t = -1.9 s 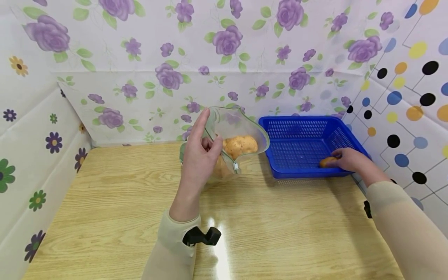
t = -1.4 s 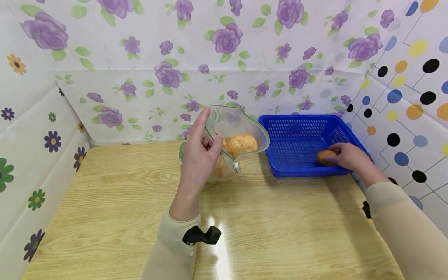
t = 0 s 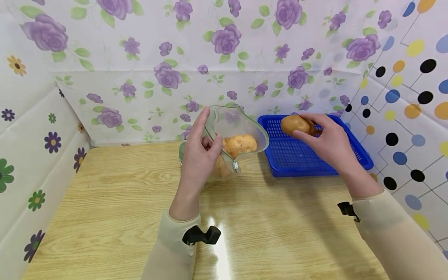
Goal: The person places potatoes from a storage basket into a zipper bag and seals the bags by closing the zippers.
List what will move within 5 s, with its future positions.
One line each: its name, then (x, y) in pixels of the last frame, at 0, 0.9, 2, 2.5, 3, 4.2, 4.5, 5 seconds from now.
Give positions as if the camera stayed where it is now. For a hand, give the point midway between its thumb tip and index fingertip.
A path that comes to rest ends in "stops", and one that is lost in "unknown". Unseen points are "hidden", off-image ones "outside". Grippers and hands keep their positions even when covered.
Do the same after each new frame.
clear zipper bag with green seal: (227, 143) (228, 144) (226, 145) (226, 145) (223, 150) (220, 157) (228, 153) (229, 154)
smooth brown potato: (296, 126) (268, 123) (232, 129) (213, 133) (214, 142) (216, 147) (223, 144) (228, 139)
left hand: (212, 123) (214, 123) (214, 123) (208, 124) (203, 123) (199, 141) (210, 165) (198, 164)
right hand: (292, 124) (266, 123) (230, 124) (238, 121) (245, 118) (245, 120) (249, 114) (260, 111)

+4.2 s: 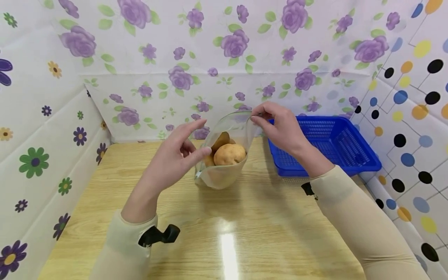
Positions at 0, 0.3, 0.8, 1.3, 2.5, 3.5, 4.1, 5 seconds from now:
clear zipper bag with green seal: (225, 152) (233, 150) (234, 149) (234, 157) (238, 156) stops
smooth brown potato: (221, 142) (229, 141) (234, 136) (214, 165) (220, 156) stops
left hand: (206, 136) (215, 159) (205, 158) (189, 136) (205, 116) stops
right hand: (249, 119) (254, 113) (264, 110) (276, 113) (239, 106) (208, 115) (210, 115) (223, 117)

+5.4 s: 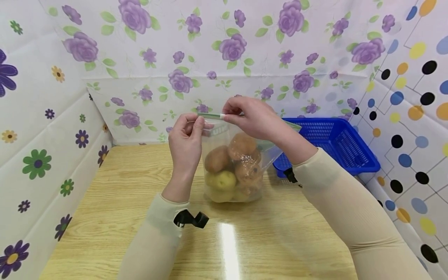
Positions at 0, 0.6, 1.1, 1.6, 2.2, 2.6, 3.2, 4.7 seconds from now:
clear zipper bag with green seal: (235, 159) (233, 159) (231, 159) (229, 158) (227, 157) (228, 157) (228, 156) (225, 167)
smooth brown potato: (217, 159) (214, 160) (212, 160) (209, 160) (207, 160) (206, 159) (207, 159) (204, 161)
left hand: (202, 118) (198, 119) (195, 120) (187, 121) (182, 121) (181, 121) (181, 122) (190, 129)
right hand: (223, 119) (226, 121) (230, 122) (243, 120) (258, 119) (267, 120) (273, 115) (254, 121)

